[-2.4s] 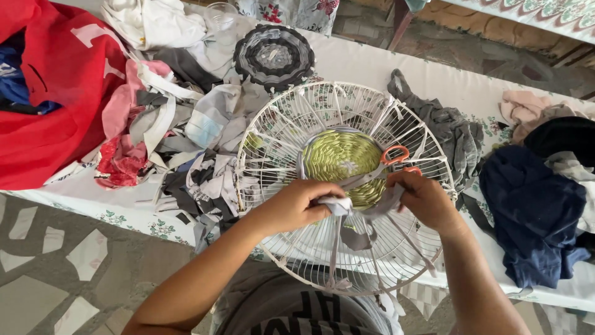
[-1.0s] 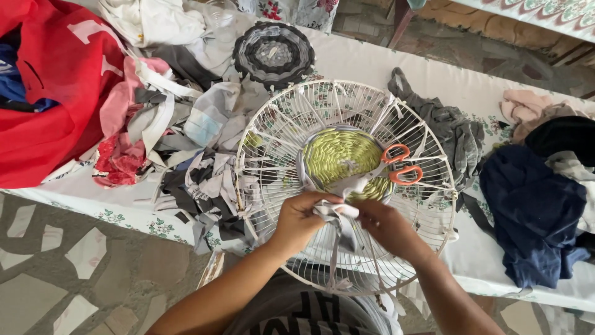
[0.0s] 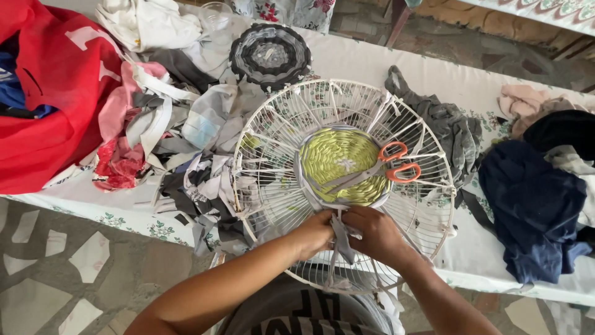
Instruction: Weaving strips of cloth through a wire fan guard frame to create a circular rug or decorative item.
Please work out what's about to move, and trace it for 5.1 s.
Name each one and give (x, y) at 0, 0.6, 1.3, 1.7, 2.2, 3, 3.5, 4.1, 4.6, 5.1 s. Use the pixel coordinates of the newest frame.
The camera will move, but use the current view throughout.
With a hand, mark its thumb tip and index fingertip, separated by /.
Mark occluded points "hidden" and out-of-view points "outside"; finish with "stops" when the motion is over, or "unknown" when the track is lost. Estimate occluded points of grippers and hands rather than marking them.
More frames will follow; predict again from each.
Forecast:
gray cloth strip: (343, 235) (366, 213) (381, 203) (378, 217) (375, 212) (398, 212) (383, 211) (392, 210) (380, 221) (380, 221)
wide pale lilac-white cloth strip: (216, 174) (216, 174) (216, 174) (216, 174) (216, 174) (216, 174) (216, 172) (236, 153) (250, 187) (342, 167)
left hand: (342, 236)/(344, 212) (330, 242)/(337, 226) (317, 241)/(318, 223) (297, 228)/(307, 214) (313, 215)/(316, 200) (334, 209)/(340, 201) (220, 174)/(214, 169) (239, 124)/(239, 116) (318, 190)/(325, 184) (229, 192)/(230, 182)
right hand: (346, 235)/(342, 221) (385, 203)/(385, 185) (392, 185)/(394, 173) (403, 186)/(383, 180) (373, 222)/(365, 208) (358, 198)/(352, 207) (364, 197)/(355, 198) (352, 201)/(350, 210) (313, 195)/(313, 167) (435, 134)/(423, 140)

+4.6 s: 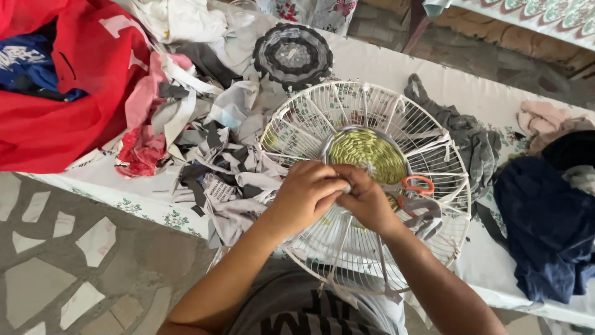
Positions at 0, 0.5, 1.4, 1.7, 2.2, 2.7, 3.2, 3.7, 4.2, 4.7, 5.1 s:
wide pale lilac-white cloth strip: (274, 184) (364, 171) (369, 171) (354, 152) (344, 177) (354, 202) (355, 192) (367, 204) (362, 195) (361, 208) (364, 205)
left hand: (339, 192)/(347, 187) (247, 187)/(248, 178) (317, 153)/(324, 149) (275, 136)/(280, 144) (307, 146)/(310, 149) (343, 213)/(348, 199) (350, 192)/(347, 181) (366, 222)/(346, 161) (341, 179)/(346, 182) (358, 197)/(363, 183) (354, 199)/(350, 190)
right hand: (330, 197)/(332, 169) (458, 145)/(446, 150) (491, 148)/(479, 149) (495, 148)/(486, 149) (368, 200)/(374, 164) (373, 174)/(368, 182) (364, 198)/(360, 193) (370, 192)/(374, 187) (386, 185)/(389, 185) (371, 207)/(368, 205) (377, 204)/(378, 198)

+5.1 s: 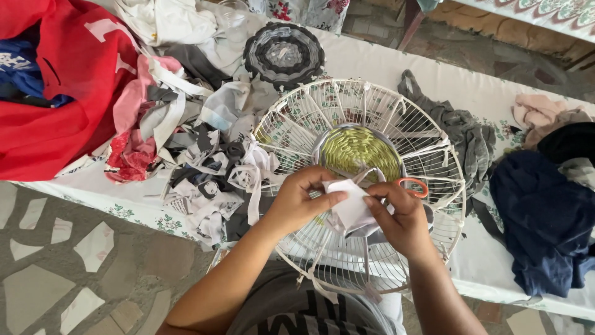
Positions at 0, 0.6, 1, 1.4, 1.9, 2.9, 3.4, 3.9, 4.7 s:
wide pale lilac-white cloth strip: (351, 205) (345, 191) (329, 186) (332, 187) (330, 185) (339, 198) (346, 211) (347, 213) (333, 202)
left hand: (343, 198)/(339, 189) (332, 179)/(335, 180) (310, 157)/(311, 174) (326, 181)/(326, 174) (336, 186)/(329, 174) (333, 189)/(335, 193) (345, 201)/(351, 185) (344, 203)/(344, 193) (333, 188)/(339, 191)
right hand: (367, 202)/(368, 197) (371, 211)/(373, 202) (366, 207)/(355, 209) (345, 211)/(347, 210) (334, 209)/(343, 207) (349, 204)/(352, 204) (352, 201)/(355, 191) (353, 202)/(351, 194) (402, 196)/(394, 175)

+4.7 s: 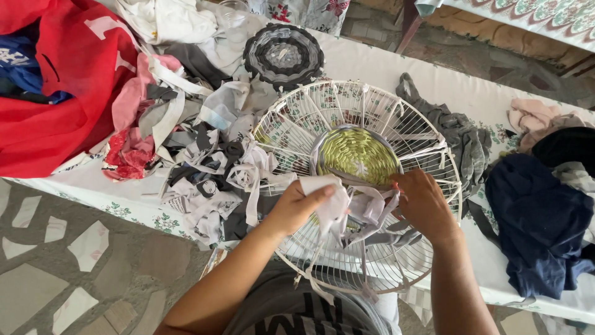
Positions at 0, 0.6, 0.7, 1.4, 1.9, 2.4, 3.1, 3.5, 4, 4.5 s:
orange-handled scissors: (380, 186) (380, 186) (380, 186) (380, 177) (412, 187) (374, 147) (385, 159) (377, 162) (371, 172) (378, 146)
wide pale lilac-white cloth strip: (333, 202) (325, 196) (331, 195) (324, 187) (324, 189) (330, 172) (336, 171) (334, 171) (330, 171) (333, 192)
left hand: (333, 188)/(339, 191) (333, 190)/(338, 187) (341, 212)/(344, 207) (314, 173)/(327, 172) (319, 196)/(323, 174) (329, 181)/(326, 165) (337, 175)/(331, 158) (332, 167)/(330, 154) (320, 158)/(317, 167) (335, 177)/(336, 171)
right hand: (401, 198)/(393, 177) (377, 214)/(371, 201) (374, 234)/(366, 222) (409, 199)/(402, 167) (419, 194)/(406, 166) (350, 182)/(370, 147) (352, 185)/(375, 153) (349, 184)/(370, 156) (340, 192)/(358, 167) (351, 172)/(373, 134)

